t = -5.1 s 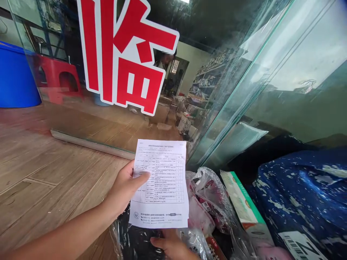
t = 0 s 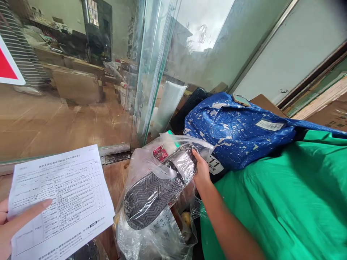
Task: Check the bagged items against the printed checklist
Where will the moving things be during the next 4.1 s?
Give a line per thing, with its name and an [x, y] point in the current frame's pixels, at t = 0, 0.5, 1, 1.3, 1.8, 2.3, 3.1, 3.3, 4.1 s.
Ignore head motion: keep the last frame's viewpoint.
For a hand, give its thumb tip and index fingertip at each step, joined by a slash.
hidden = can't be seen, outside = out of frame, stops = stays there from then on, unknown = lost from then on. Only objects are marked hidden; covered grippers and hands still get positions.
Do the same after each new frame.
printed paper checklist: hidden [18, 172] outside outside [2, 159] [46, 180] [78, 206] [87, 209] [94, 215]
smaller black slippers in plastic wrap: [160, 188] [150, 178] [113, 201] [71, 227] outside stops
right hand: [191, 151]/[191, 151] [179, 167]/[179, 166] unknown

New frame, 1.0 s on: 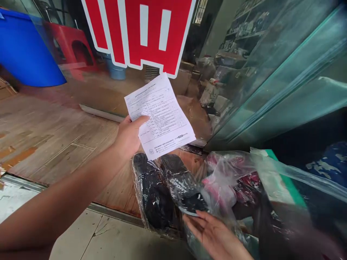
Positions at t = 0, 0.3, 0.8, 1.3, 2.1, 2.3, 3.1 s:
printed paper checklist: [159, 117] [158, 118] [163, 121] [173, 144] [184, 173] [189, 179] [192, 188]
smaller black slippers in plastic wrap: [197, 185] [174, 182] [171, 215] stops
left hand: [153, 116]/[146, 112] [151, 118]/[145, 112] [155, 120]/[150, 116] [168, 139]/[164, 131] [182, 162]/[177, 152] [184, 167]/[179, 156] [193, 179]/[184, 160]

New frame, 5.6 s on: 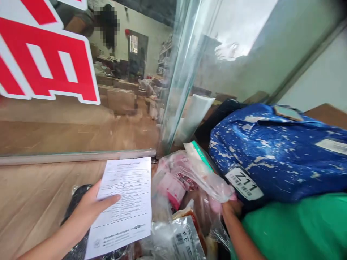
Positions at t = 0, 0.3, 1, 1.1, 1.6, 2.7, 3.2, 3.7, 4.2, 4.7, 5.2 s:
printed paper checklist: [123, 206] [125, 206] [109, 190] [101, 189] [98, 188] [100, 190] [121, 218] [144, 248] [146, 256] outside outside
pink pump bottle: hidden [214, 201] [178, 216] [158, 224] [149, 225] [183, 232] [236, 225] [198, 195] [203, 198] [207, 200] [207, 200]
large clear plastic bag: [187, 206] [187, 206] [187, 206] [187, 206] [187, 206] [187, 206] [187, 206] [187, 206] [178, 214] [179, 216] [178, 217]
left hand: [123, 189]/[118, 180] [122, 195]/[120, 180] [109, 180]/[104, 171] [100, 180]/[95, 170] [100, 179]/[93, 170] [103, 183]/[96, 171] unknown

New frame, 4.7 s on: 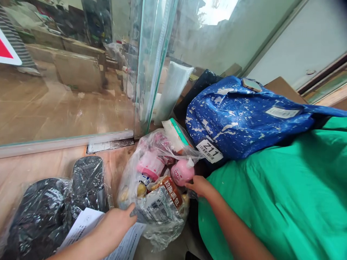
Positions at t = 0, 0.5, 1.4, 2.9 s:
printed paper checklist: [106, 237] [101, 243] [94, 213] [87, 222]
large clear plastic bag: [156, 188] [156, 189] [157, 175] [145, 189]
silver foil packet: [157, 207] [157, 207] [148, 174] [162, 185]
left hand: [115, 223]/[129, 224] [114, 226]/[128, 223] [104, 187]/[117, 190] [99, 201]/[113, 203]
right hand: [184, 184]/[188, 184] [186, 199]/[182, 197] [173, 173]/[167, 166] [132, 167]/[133, 168]

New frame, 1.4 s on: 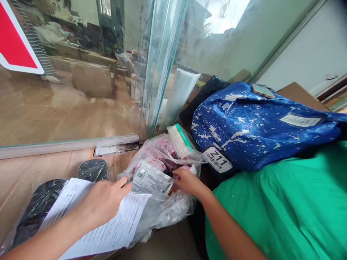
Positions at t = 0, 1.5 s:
printed paper checklist: [95, 219] [88, 228]
large clear plastic bag: [162, 184] [148, 199]
silver foil packet: [152, 181] [165, 194]
left hand: [107, 192]/[120, 196] [101, 207]/[115, 210]
right hand: [177, 181]/[171, 173] [136, 172]/[137, 173]

